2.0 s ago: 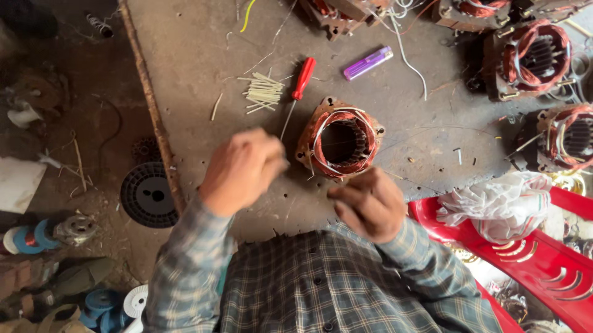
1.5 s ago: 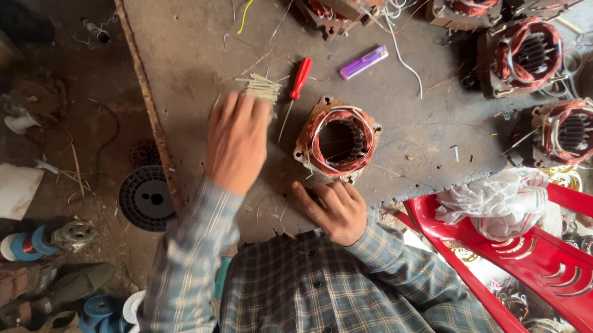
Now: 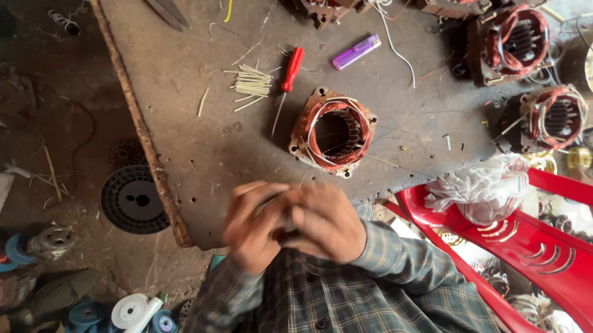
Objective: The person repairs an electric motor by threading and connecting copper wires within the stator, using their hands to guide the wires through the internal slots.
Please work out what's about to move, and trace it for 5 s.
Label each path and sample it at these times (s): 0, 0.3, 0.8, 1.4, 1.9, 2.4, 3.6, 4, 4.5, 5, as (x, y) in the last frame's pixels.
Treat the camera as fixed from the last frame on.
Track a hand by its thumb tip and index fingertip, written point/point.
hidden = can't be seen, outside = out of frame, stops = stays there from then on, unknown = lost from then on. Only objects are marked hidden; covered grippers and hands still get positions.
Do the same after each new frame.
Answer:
cream insulation sleeve: hidden hidden (238, 293) (243, 286) (272, 242) (267, 238) (319, 180) (327, 191) (321, 172) (319, 174)
left hand: (300, 211)/(290, 193) (253, 273)/(243, 275) (249, 295)/(222, 291) (253, 288)/(233, 276) (280, 244)/(268, 233) (271, 240)/(259, 230) (307, 178)/(308, 165) (302, 183)/(293, 158) (306, 174)/(312, 158) (306, 173)/(308, 158)
right hand: (277, 250)/(285, 219) (283, 213)/(278, 201) (271, 243)/(264, 225) (273, 249)/(266, 227) (285, 229)/(282, 206) (287, 232)/(283, 215) (319, 300)/(309, 270) (360, 187)/(372, 160) (326, 189)/(329, 174) (327, 188)/(333, 171)

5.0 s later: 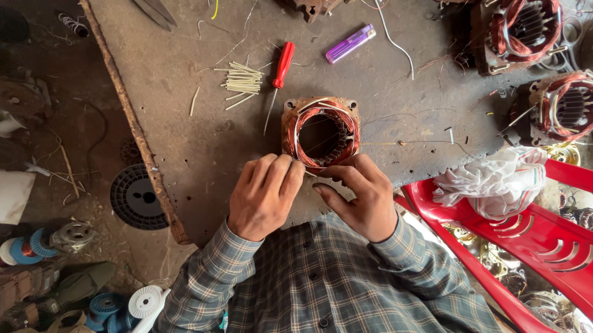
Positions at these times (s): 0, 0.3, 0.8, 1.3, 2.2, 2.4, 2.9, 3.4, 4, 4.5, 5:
copper-wound motor stator: (322, 134) (323, 135) (323, 133) (323, 134) (309, 143) (309, 143) (305, 152) (303, 149) (312, 132) (321, 136) (321, 136)
cream insulation sleeve: (310, 173) (312, 174) hidden hidden (253, 148) (253, 148) (253, 148) (253, 148) (282, 91) (321, 81) (321, 81)
cream insulation sleeve: hidden hidden hidden hidden hidden hidden hidden hidden hidden (243, 97) (243, 112)
left hand: (298, 172)/(298, 157) (294, 174)/(296, 159) (307, 181)/(306, 168) (318, 181)/(319, 166) (202, 259)/(175, 231) (252, 240)/(244, 229) (287, 198)/(281, 184) (292, 189)/(298, 178) (270, 174)/(252, 138) (245, 109)/(232, 107) (243, 120)/(229, 120)
right hand: (320, 186)/(326, 169) (323, 184)/(325, 171) (325, 186)/(328, 170) (336, 174)/(347, 164) (357, 181)/(372, 138) (318, 196)/(341, 115) (286, 60)/(284, 89) (586, 103)/(518, 26) (370, 132)/(363, 115) (338, 165)/(339, 146) (333, 175)/(343, 164)

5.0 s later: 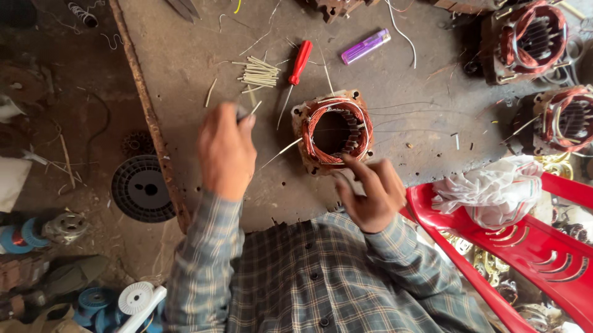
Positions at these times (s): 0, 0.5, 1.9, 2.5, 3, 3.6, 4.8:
cream insulation sleeve: (255, 108) hidden (279, 185) (290, 171) (323, 156) hidden hidden
left hand: (255, 116)/(241, 115) (324, 188)/(318, 178) (285, 183)/(278, 174) (294, 174)/(289, 165) (318, 161)/(313, 149) (322, 178)/(333, 153) (344, 183)/(345, 165)
right hand: (341, 172)/(352, 161) (360, 201)/(366, 181) (299, 172)/(303, 158) (313, 182)/(322, 165) (354, 166)/(362, 161) (355, 149)/(361, 137) (347, 146)/(350, 129)

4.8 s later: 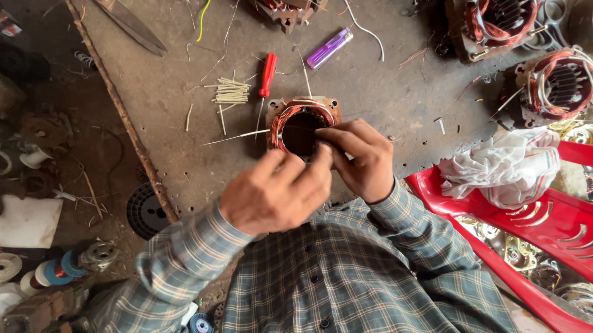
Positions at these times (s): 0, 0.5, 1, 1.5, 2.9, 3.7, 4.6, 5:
left hand: (321, 181)/(318, 164) (301, 145)/(302, 134) (304, 146)/(306, 134) (307, 148)/(302, 141) (308, 165)/(301, 142) (301, 153)/(297, 141) (306, 161)/(300, 154) (308, 163)/(301, 153)
right hand: (326, 143)/(324, 126) (317, 149)/(318, 135) (312, 154)/(319, 136) (315, 153)/(319, 139) (319, 157)/(319, 143) (322, 159)/(320, 145) (317, 162)/(315, 147) (316, 162)/(313, 149)

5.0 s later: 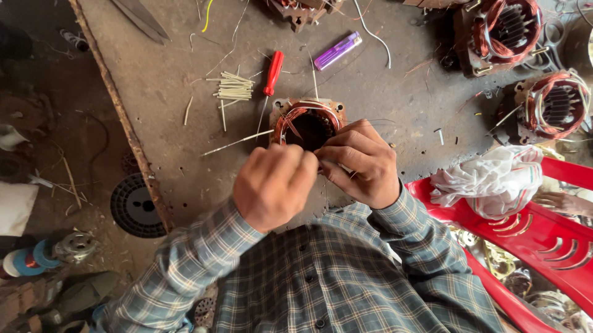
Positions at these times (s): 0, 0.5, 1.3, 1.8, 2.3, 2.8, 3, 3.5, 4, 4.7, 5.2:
left hand: (315, 165)/(310, 155) (315, 167)/(311, 156) (311, 170)/(309, 155) (307, 170)/(307, 156) (314, 173)/(311, 162) (311, 220)/(308, 203) (305, 181)/(304, 160) (311, 179)/(305, 176) (315, 179)/(307, 177) (316, 180)/(307, 180) (299, 178)/(293, 181)
right hand: (322, 165)/(320, 152) (323, 165)/(323, 152) (323, 165)/(324, 154) (323, 166)/(322, 156) (322, 169)/(320, 157) (323, 168)/(325, 157) stops

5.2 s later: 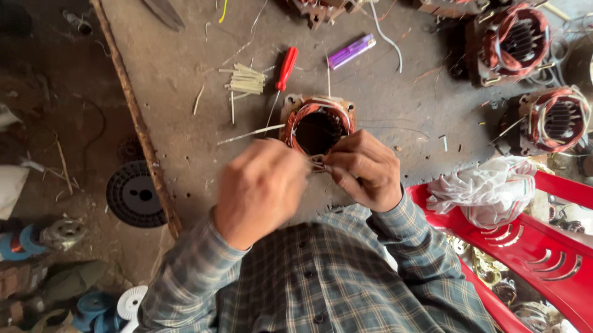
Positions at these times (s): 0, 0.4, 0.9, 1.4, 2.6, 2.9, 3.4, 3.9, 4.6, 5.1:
copper-wound motor stator: (318, 130) (316, 131) (318, 132) (318, 130) (315, 131) (314, 134) (324, 130) (320, 146) stops
cream insulation sleeve: (329, 82) (329, 82) (329, 82) (329, 82) (329, 82) (329, 82) (347, 84) (366, 129) stops
cream insulation sleeve: (233, 108) (233, 108) (233, 108) (233, 108) (233, 108) (233, 108) (233, 108) (251, 152) (234, 232) (273, 211)
left hand: (305, 177)/(299, 180) (325, 175)/(328, 159) (331, 159)/(308, 165) (306, 163)/(312, 145) (295, 164)/(305, 154) (296, 180)/(300, 160) (265, 160)/(257, 136) (247, 163)/(237, 162) (246, 217)/(242, 211) (284, 208)/(273, 198)
right hand: (332, 168)/(331, 160) (329, 167)/(332, 156) (327, 168)/(331, 156) (321, 173)/(322, 159) (345, 174)/(327, 157) (346, 177)/(327, 162) (378, 128)/(374, 100) (310, 202)/(317, 188) (290, 196)/(289, 183) (290, 198)/(288, 180)

